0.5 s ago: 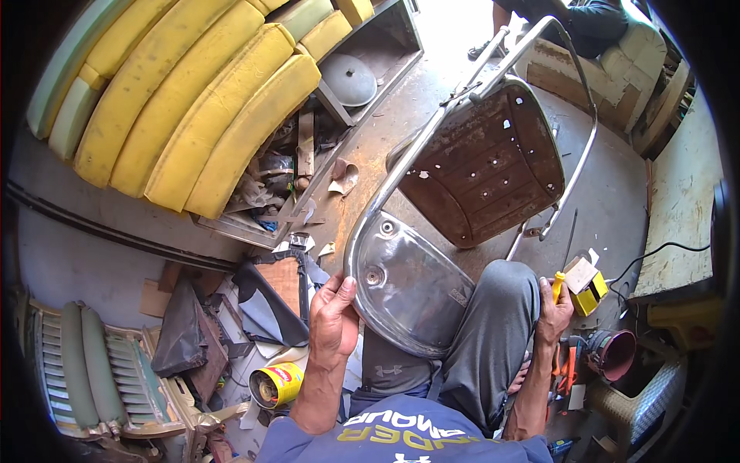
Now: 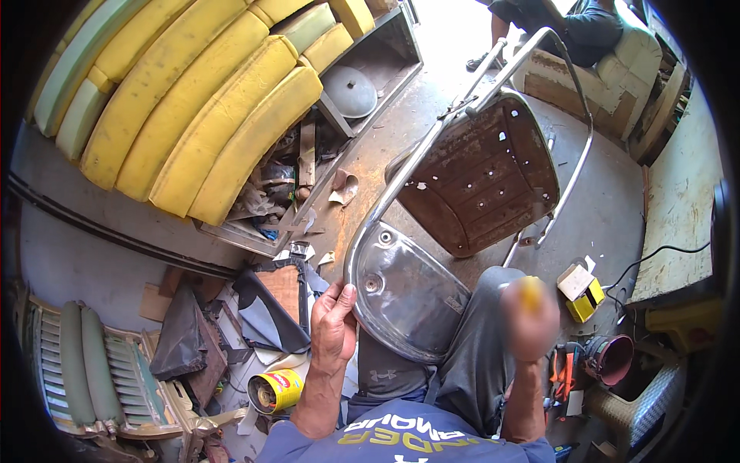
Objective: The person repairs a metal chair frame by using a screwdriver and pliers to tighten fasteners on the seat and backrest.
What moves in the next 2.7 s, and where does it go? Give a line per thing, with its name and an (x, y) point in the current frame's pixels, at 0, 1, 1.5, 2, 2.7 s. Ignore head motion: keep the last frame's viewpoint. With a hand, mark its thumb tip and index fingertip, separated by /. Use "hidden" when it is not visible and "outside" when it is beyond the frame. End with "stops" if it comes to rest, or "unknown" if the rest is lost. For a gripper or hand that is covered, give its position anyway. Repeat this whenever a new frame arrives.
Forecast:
yellow-handled screwdriver: (530, 292) (444, 313) (449, 345) (439, 352) (463, 346)
small silver screw: hidden (426, 322) (379, 299) (380, 309) (413, 298)
left hand: (349, 287)/(357, 272) (416, 327)/(420, 315) (367, 305)/(373, 294) (370, 313)/(375, 303) (343, 289)/(344, 277)
right hand: (508, 290)/(507, 293) (429, 334)/(440, 316) (460, 365)/(463, 338) (451, 374)/(453, 347) (471, 371)/(473, 348)

